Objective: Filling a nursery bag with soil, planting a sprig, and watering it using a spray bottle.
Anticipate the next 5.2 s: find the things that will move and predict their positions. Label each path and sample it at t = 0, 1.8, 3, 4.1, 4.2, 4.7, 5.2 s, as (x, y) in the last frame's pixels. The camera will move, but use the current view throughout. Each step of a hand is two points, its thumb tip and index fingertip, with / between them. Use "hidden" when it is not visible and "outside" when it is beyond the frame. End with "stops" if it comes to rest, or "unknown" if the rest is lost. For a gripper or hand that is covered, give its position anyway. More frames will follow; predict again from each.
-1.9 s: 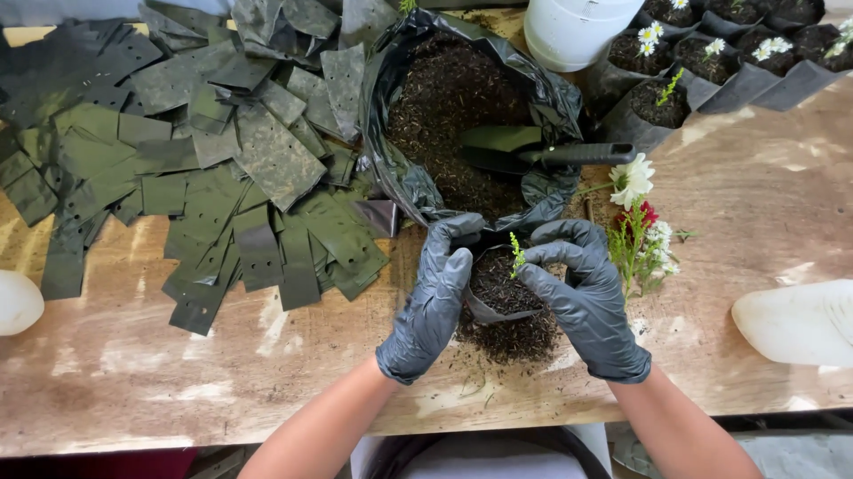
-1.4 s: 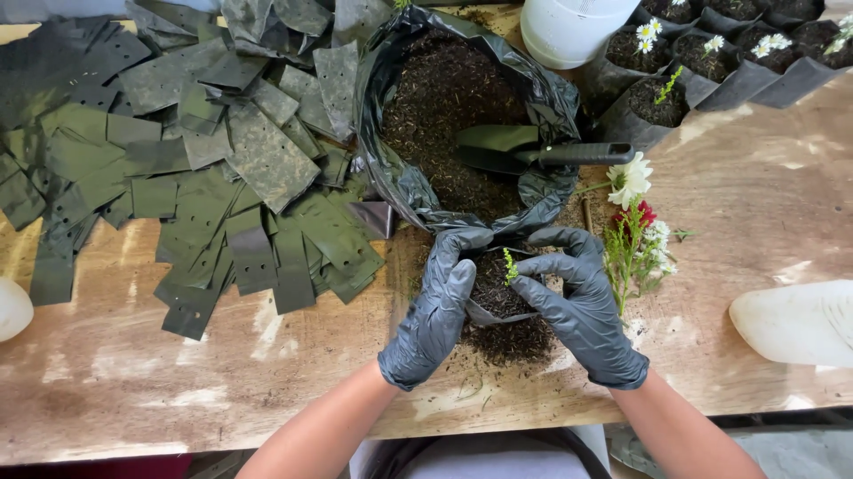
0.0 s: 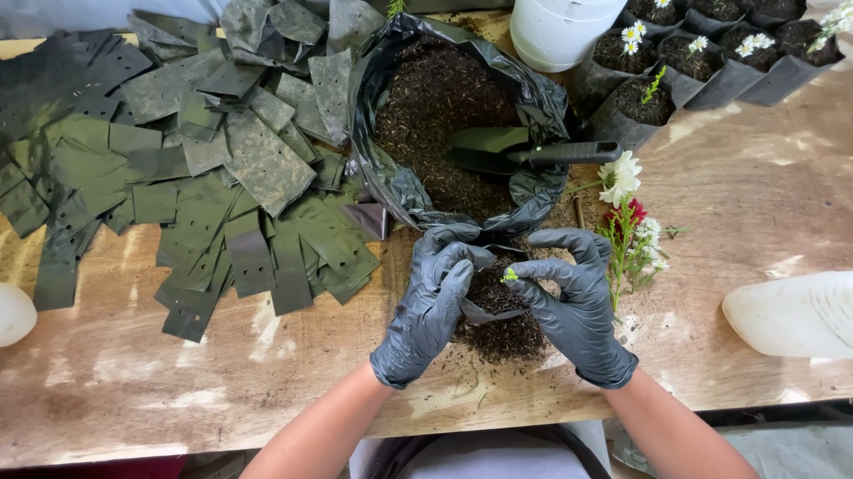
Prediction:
white spray bottle with red trigger: (808, 314) (817, 314) (735, 416) (716, 454) (718, 448) (701, 415) (694, 409)
left hand: (468, 275)/(479, 233) (491, 319)/(510, 307) (697, 426)/(702, 344) (678, 459)/(692, 413) (680, 458)/(699, 411) (670, 419)/(671, 356) (668, 418)/(671, 345)
right hand: (508, 276)/(513, 263) (820, 272)/(810, 236) (615, 349)/(585, 305) (578, 355)/(562, 302) (579, 353)/(574, 300) (577, 305)/(572, 310) (566, 304)/(571, 314)

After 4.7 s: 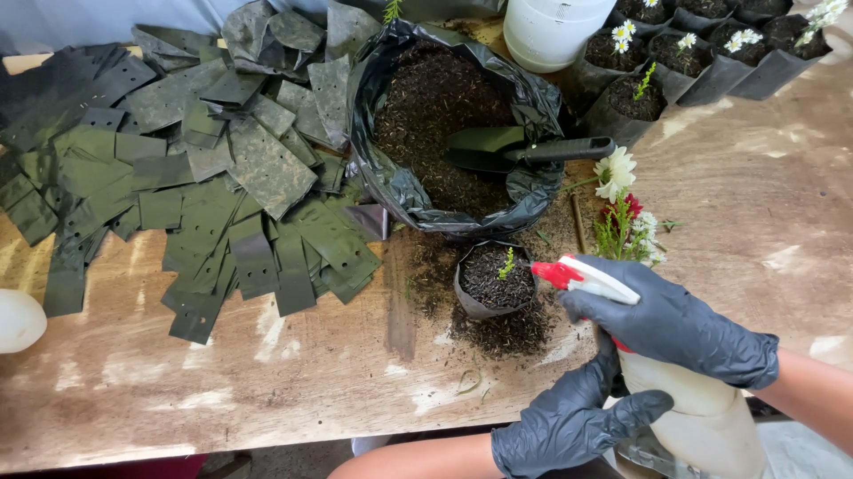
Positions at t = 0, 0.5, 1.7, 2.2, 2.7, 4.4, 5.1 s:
small green sprig: (507, 263) (507, 263) (507, 263) (507, 263) (507, 263) (499, 266) (555, 268)
small black soil-filled nursery bag: (494, 279) (494, 279) (494, 279) (494, 279) (494, 279) (488, 281) (535, 289)
white spray bottle with red trigger: (682, 391) (673, 385) (692, 418) (700, 428) (674, 422) (817, 289) (831, 277)
left hand: (653, 397)/(656, 340) (649, 394)/(654, 327) (665, 428)/(674, 377) (671, 442)/(681, 383) (644, 433)/(660, 367) (491, 319)/(471, 253) (515, 315)/(503, 250)
right hand: (566, 294)/(562, 300) (555, 293)/(560, 304) (583, 320)/(576, 325) (587, 335)/(600, 356) (578, 340)/(571, 287) (839, 228)/outside (504, 321)/(561, 251)

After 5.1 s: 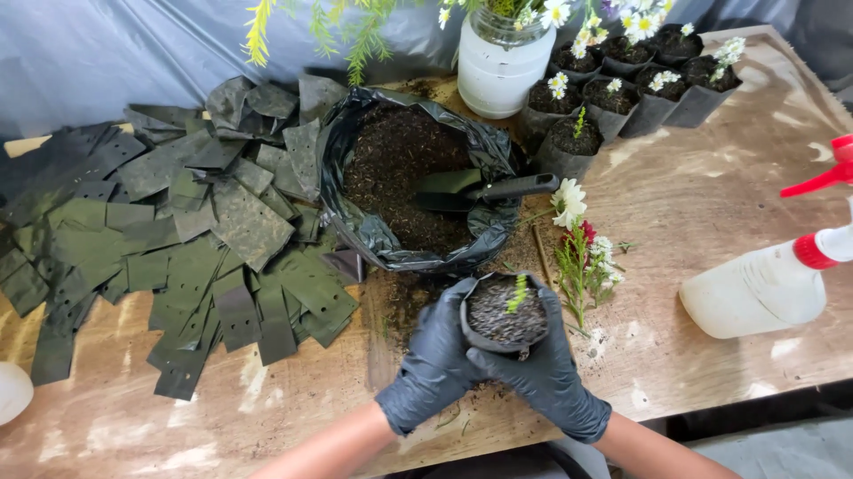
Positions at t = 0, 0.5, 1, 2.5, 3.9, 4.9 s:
small green sprig: (517, 294) (653, 183) (644, 135) (643, 117) (632, 118) (632, 118)
small black soil-filled nursery bag: (505, 315) (624, 208) (633, 159) (628, 146) (617, 148) (617, 148)
dark garden trowel: (481, 192) (481, 192) (481, 192) (481, 192) (479, 139) (466, 204)
left hand: (488, 342)/(472, 281) (598, 293)/(559, 203) (493, 391)/(490, 327) (479, 370)/(481, 326) (360, 183)/(296, 182) (348, 196)/(318, 194)
right hand: (476, 349)/(523, 277) (568, 242)/(658, 187) (669, 137)/(640, 119) (638, 142)/(647, 115) (481, 151)/(473, 130) (465, 225)/(470, 220)

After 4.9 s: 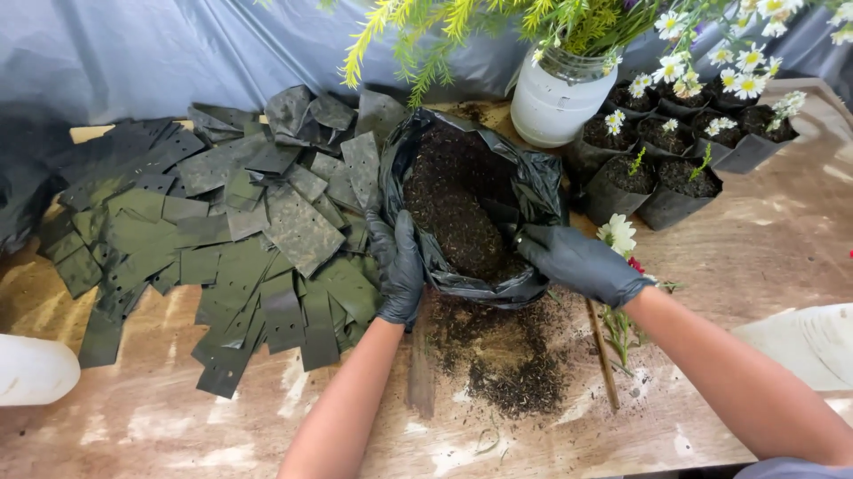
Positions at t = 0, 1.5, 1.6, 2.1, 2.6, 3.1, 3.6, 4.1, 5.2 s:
dark garden trowel: (520, 232) (485, 262) (493, 251) (506, 178) (504, 169) (604, 219) (638, 286) (660, 273) (660, 273)
large black plastic bag of soil: (471, 208) (474, 203) (473, 203) (470, 209) (471, 209) (476, 207) (474, 206) (467, 164) (484, 201)
left hand: (403, 212)/(370, 207) (418, 186)/(388, 189) (421, 183)/(390, 185) (419, 193)/(381, 192) (418, 197)/(380, 192) (400, 199)/(368, 181) (462, 301)/(455, 279) (455, 187)/(448, 183) (459, 207)/(456, 171)
right hand: (520, 253)/(521, 247) (518, 272)/(501, 254) (513, 263)/(504, 247) (509, 203)/(521, 199) (512, 224)/(514, 212) (611, 253)/(616, 208) (614, 309)/(630, 252) (532, 197)/(536, 173) (452, 230)/(451, 181)

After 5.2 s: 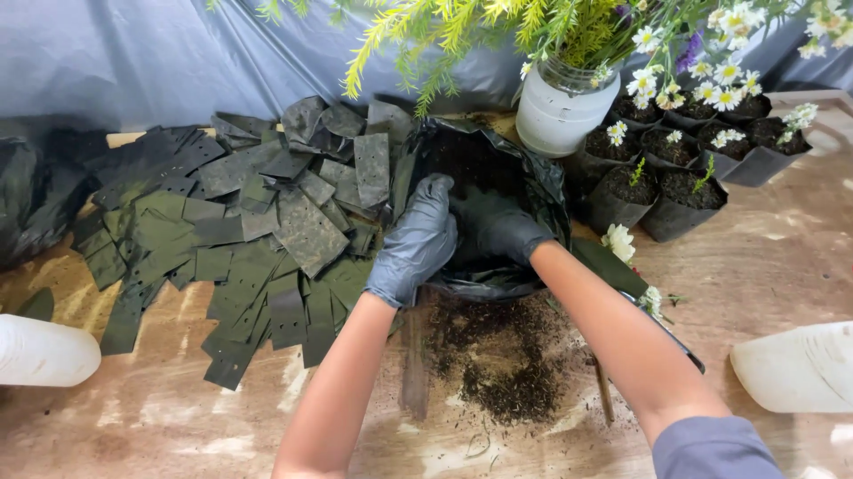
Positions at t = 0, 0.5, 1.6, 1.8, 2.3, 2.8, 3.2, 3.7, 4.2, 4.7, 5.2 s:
left hand: (456, 214)/(455, 179) (465, 272)/(440, 191) (474, 255)/(467, 191) (470, 217)/(470, 198) (493, 177)/(474, 138) (490, 240)/(467, 178) (469, 220)/(479, 189) (493, 215)/(469, 143) (462, 266)/(450, 224) (440, 222)/(422, 189) (433, 170)/(425, 146)
right hand: (448, 236)/(449, 189) (468, 223)/(453, 179) (456, 248)/(470, 180) (469, 228)/(472, 190) (461, 162)/(478, 129) (447, 225)/(455, 173) (445, 219)/(460, 168) (461, 205)/(470, 151) (471, 234)/(480, 185) (432, 169)/(439, 138) (428, 177)/(436, 149)

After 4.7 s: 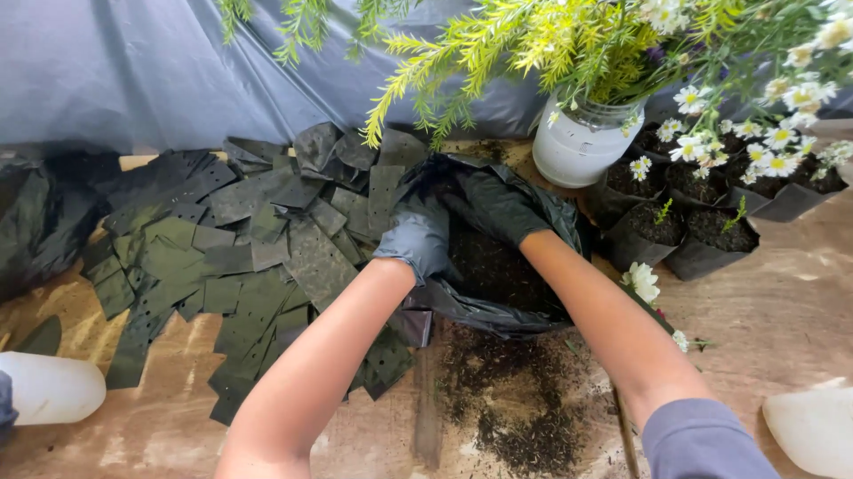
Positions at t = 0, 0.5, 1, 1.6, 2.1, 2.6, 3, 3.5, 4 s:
left hand: (452, 252)/(434, 216) (445, 196)/(437, 171) (461, 191)/(459, 157) (459, 226)/(455, 207) (458, 295)/(466, 208) (476, 290)/(472, 216) (461, 251)/(441, 202) (471, 214)/(469, 162) (475, 295)/(469, 216)
right hand: (446, 201)/(453, 168) (441, 209)/(449, 178) (458, 261)/(451, 198) (464, 246)/(461, 218) (506, 299)/(486, 198) (482, 290)/(479, 210) (473, 271)/(482, 211) (465, 226)/(487, 189) (473, 260)/(486, 217)

